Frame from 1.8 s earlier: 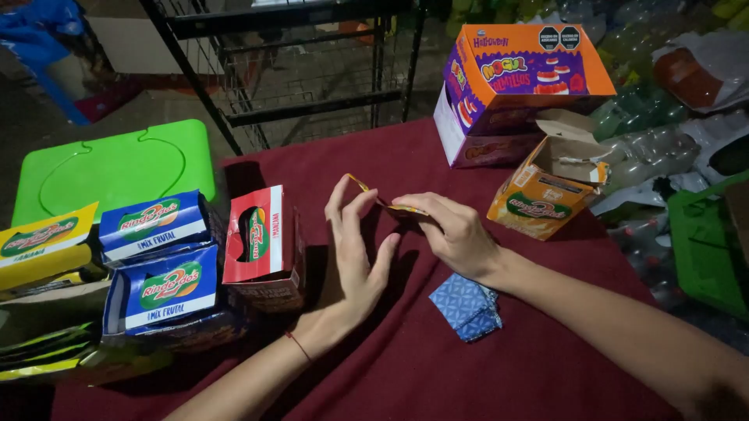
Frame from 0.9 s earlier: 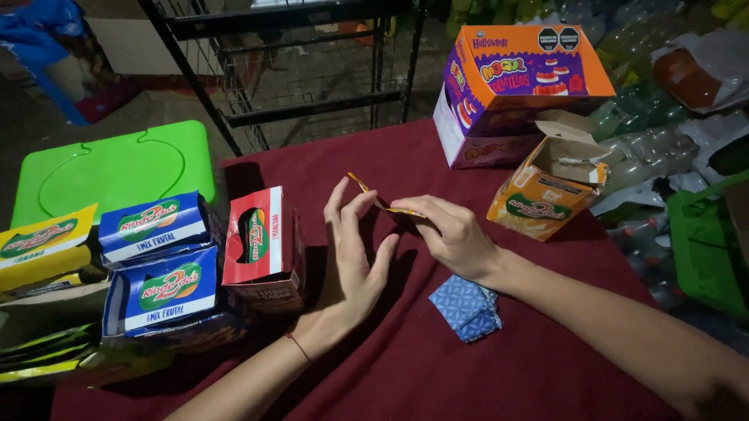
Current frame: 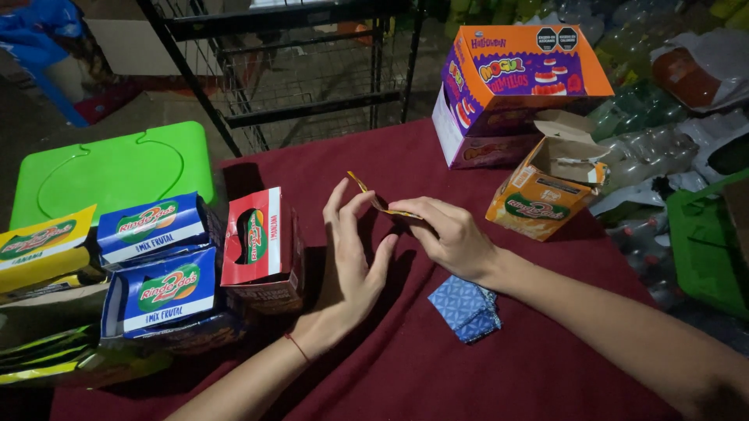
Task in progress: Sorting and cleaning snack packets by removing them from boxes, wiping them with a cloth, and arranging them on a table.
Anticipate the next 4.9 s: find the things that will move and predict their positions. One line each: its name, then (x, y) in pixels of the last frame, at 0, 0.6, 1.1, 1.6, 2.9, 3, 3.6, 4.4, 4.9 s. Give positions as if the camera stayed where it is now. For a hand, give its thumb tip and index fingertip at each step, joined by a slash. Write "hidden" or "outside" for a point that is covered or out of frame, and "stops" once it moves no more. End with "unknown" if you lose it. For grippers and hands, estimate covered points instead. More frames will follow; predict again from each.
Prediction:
yellow drink mix packet: (385, 209) (391, 197) (402, 185) (398, 188) (396, 189) (396, 190) (396, 189) (380, 186) (343, 173)
left hand: (394, 232)/(374, 193) (384, 227)/(358, 187) (385, 230)/(379, 194) (383, 229)/(372, 189) (383, 229)/(369, 188) (383, 231)/(369, 190) (383, 229)/(368, 189) (375, 223)/(343, 184) (374, 224)/(322, 189)
right hand: (405, 216)/(388, 205) (423, 192)/(413, 183) (424, 181)/(428, 144) (415, 189)/(419, 146) (414, 197)/(418, 156) (414, 198)/(416, 156) (412, 197)/(417, 155) (417, 196)/(428, 166) (368, 194)/(362, 179)

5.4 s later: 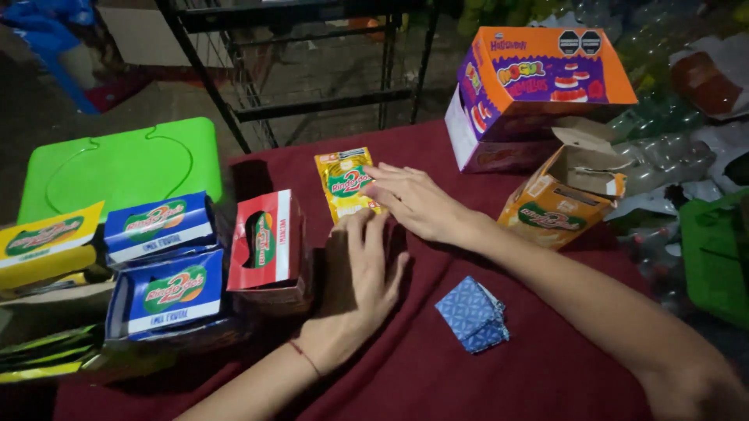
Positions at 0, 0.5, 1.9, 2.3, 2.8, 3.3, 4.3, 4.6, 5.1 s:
yellow drink mix packet: hidden hidden hidden hidden hidden (568, 156) (576, 117) (458, 180) (425, 201)
open orange drink mix box: (561, 199) (561, 199) (546, 198) (543, 197) (541, 197) (542, 196) (554, 191) stops
left hand: (410, 259)/(387, 212) (409, 256)/(360, 206) stops
right hand: (369, 186)/(361, 193) (563, 138)/(562, 144) (544, 187)/(527, 184) (548, 187)/(545, 197) (558, 197)/(535, 182) (552, 192)/(556, 184) (563, 99)/(592, 79) (451, 160)/(462, 147) (406, 186)/(419, 176)

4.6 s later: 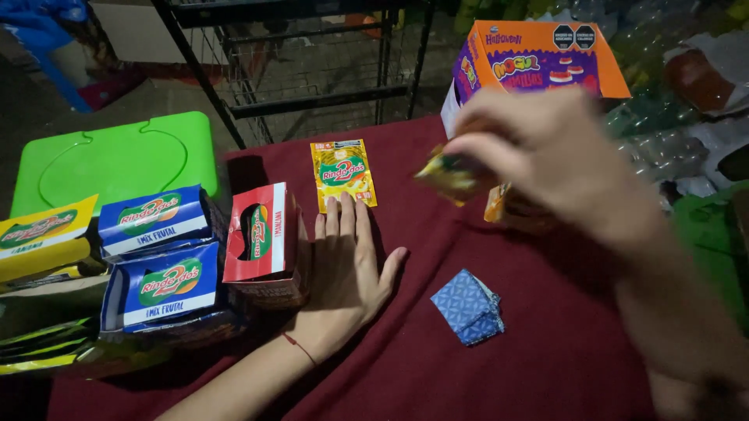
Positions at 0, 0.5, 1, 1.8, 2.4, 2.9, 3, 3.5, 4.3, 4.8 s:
yellow drink mix packet: (454, 173) (421, 195) (417, 197) (412, 200) (416, 142) (389, 170) stops
right hand: (447, 152)/(458, 139) (402, 179)/(416, 169) (404, 181)/(401, 172) (399, 188)/(396, 177) (415, 117)/(417, 112) (362, 201)/(358, 183) stops

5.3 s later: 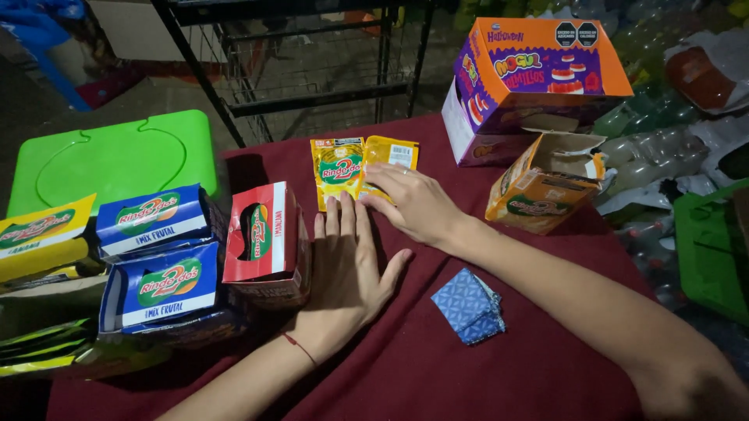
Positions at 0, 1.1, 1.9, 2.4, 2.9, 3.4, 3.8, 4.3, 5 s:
yellow drink mix packet: (390, 161) (392, 168) (390, 168) (395, 179) (400, 169) (405, 158) (396, 140) (396, 140) (399, 154)
right hand: (365, 197)/(360, 176) (394, 195)/(396, 169) (386, 204)/(397, 173) (402, 213)/(398, 184) (418, 167)/(406, 136) (433, 151)/(422, 139) (426, 147)/(442, 125) (386, 206)/(386, 177) (391, 199)/(388, 178)

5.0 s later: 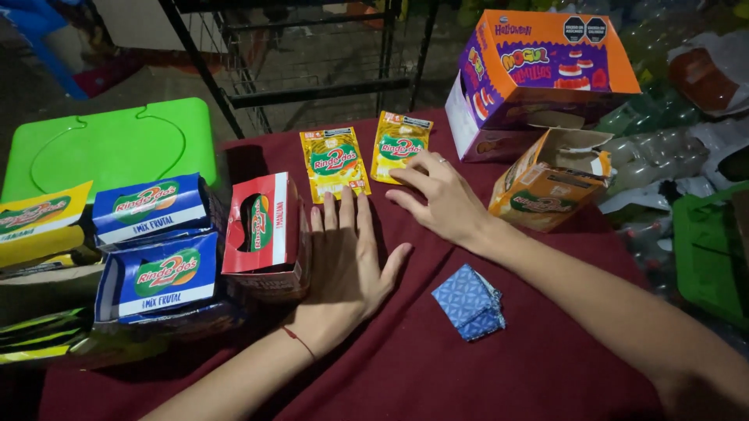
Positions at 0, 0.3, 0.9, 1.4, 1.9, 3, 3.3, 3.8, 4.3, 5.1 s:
open orange drink mix box: (550, 180) (550, 180) (550, 180) (550, 180) (550, 180) (550, 180) (550, 180) (547, 184) (537, 184) (530, 192)
left hand: (410, 246)/(361, 196) (410, 246)/(361, 197) (409, 247)/(366, 197) (409, 246)/(368, 197) (411, 249)/(369, 198) (412, 249)/(378, 199) stops
right hand: (392, 194)/(389, 173) (393, 196)/(389, 174) (394, 193)/(390, 175) (380, 212)/(383, 153) (368, 200)/(382, 149) (390, 160)/(382, 125) (552, 122)/(545, 122) (565, 157)/(550, 149) (581, 149)/(563, 162) (517, 158)/(512, 169)

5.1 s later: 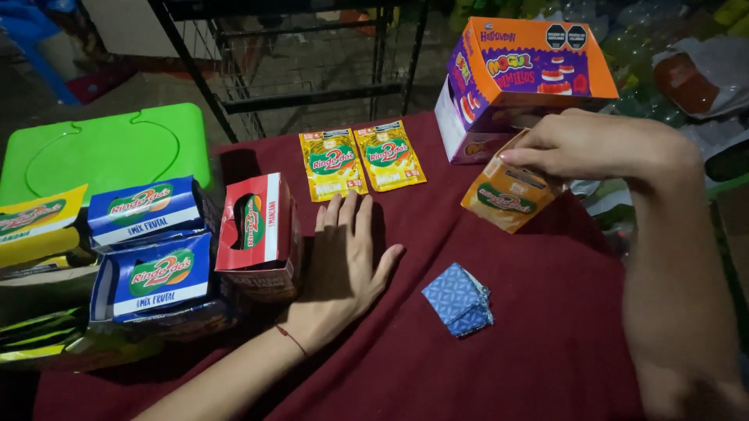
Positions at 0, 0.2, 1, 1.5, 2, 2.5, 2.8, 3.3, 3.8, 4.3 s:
yellow drink mix packet: hidden hidden (539, 164) (565, 82) (380, 203) (326, 177) (326, 177) (334, 177) stops
left hand: (401, 247)/(369, 199) (400, 247)/(368, 198) (401, 245)/(357, 182) (400, 241)/(354, 182) (413, 245)/(365, 192) (403, 248)/(365, 201) (403, 249)/(366, 202) (402, 246)/(373, 199) stops
right hand: (503, 158)/(500, 169) (505, 165)/(501, 171) (541, 155)/(539, 164) (608, 19)/outside (359, 167)/(356, 169) (312, 148)/(309, 146) (313, 153)/(305, 139) (512, 133)/(507, 135) (515, 174)/(501, 176) (517, 179)/(505, 186)

